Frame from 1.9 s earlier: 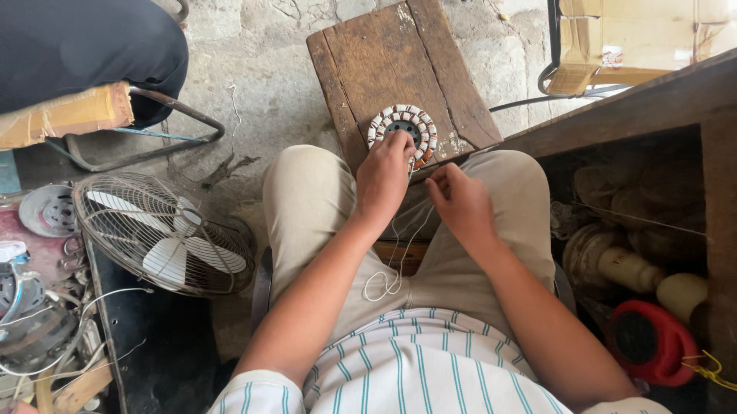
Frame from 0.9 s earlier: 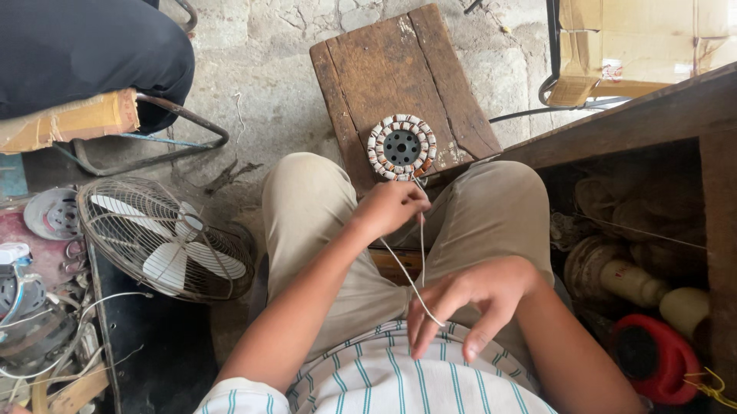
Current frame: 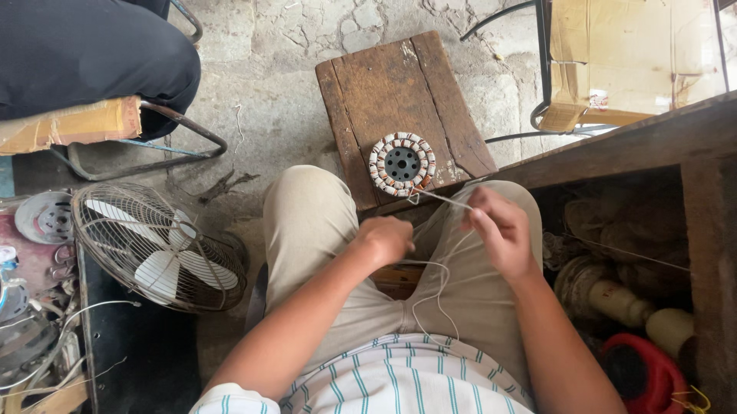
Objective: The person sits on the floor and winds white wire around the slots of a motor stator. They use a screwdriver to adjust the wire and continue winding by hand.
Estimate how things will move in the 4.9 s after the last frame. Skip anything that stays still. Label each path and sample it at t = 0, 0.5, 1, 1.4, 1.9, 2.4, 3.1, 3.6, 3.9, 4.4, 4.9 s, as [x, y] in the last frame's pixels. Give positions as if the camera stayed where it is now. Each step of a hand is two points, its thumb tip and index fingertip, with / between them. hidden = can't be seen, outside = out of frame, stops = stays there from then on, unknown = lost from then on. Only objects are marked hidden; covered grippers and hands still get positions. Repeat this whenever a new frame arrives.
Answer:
white string-like wire: [442, 265] [441, 268] [438, 270] [434, 257] [431, 261] [417, 279] [417, 286] [418, 269] [418, 264] [416, 266] [428, 265]
left hand: [412, 250]/[402, 248] [411, 202]/[399, 198] [411, 194]/[410, 185] [414, 193]/[408, 189] [415, 198]/[408, 193] [414, 205]/[408, 191] [447, 199]/[437, 187] [405, 196]/[412, 195] [403, 193]/[410, 199] [401, 180]/[414, 183] [415, 168]/[420, 163]
right hand: [471, 209]/[469, 226] [477, 257]/[476, 271] [460, 258]/[469, 285] [412, 292]/[420, 301] [415, 357]/[431, 345] [433, 227]/[441, 209] [422, 222]/[422, 195] [406, 218]/[415, 200] [410, 213]/[414, 203] [407, 217]/[411, 207] [442, 204]/[439, 203]

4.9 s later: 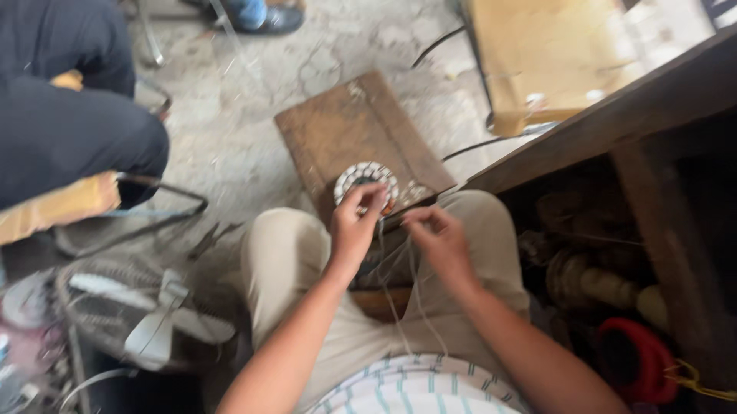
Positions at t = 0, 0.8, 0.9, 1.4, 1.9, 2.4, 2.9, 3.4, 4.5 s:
white string-like wire: [405, 282] [398, 255] [388, 239] [383, 245] [388, 233] [391, 238] [389, 237] [386, 242] [382, 229]
left hand: [377, 194]/[382, 189] [394, 247]/[384, 257] [378, 239]/[368, 248] [377, 234]/[365, 236] [380, 221]/[373, 210] [380, 223]/[377, 207] stops
right hand: [410, 222]/[408, 222] [484, 188]/[482, 184] [498, 183]/[498, 182] [416, 235]/[422, 231] [415, 235]/[419, 230] [407, 235]/[416, 232] [405, 233]/[415, 231] [404, 231]/[407, 235] [407, 230]/[416, 227]

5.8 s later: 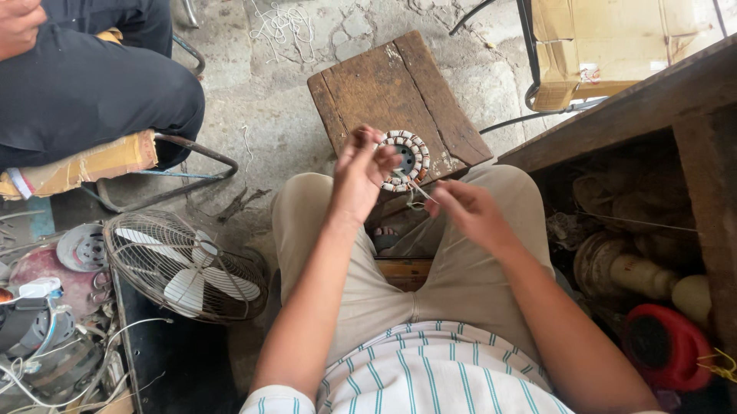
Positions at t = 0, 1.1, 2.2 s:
white string-like wire: [416, 195] [476, 291] [466, 264]
left hand: [372, 139]/[377, 139] [362, 146]/[362, 146] [411, 171]/[409, 169]
right hand: [435, 195]/[429, 204] outside [609, 323]/[597, 350]

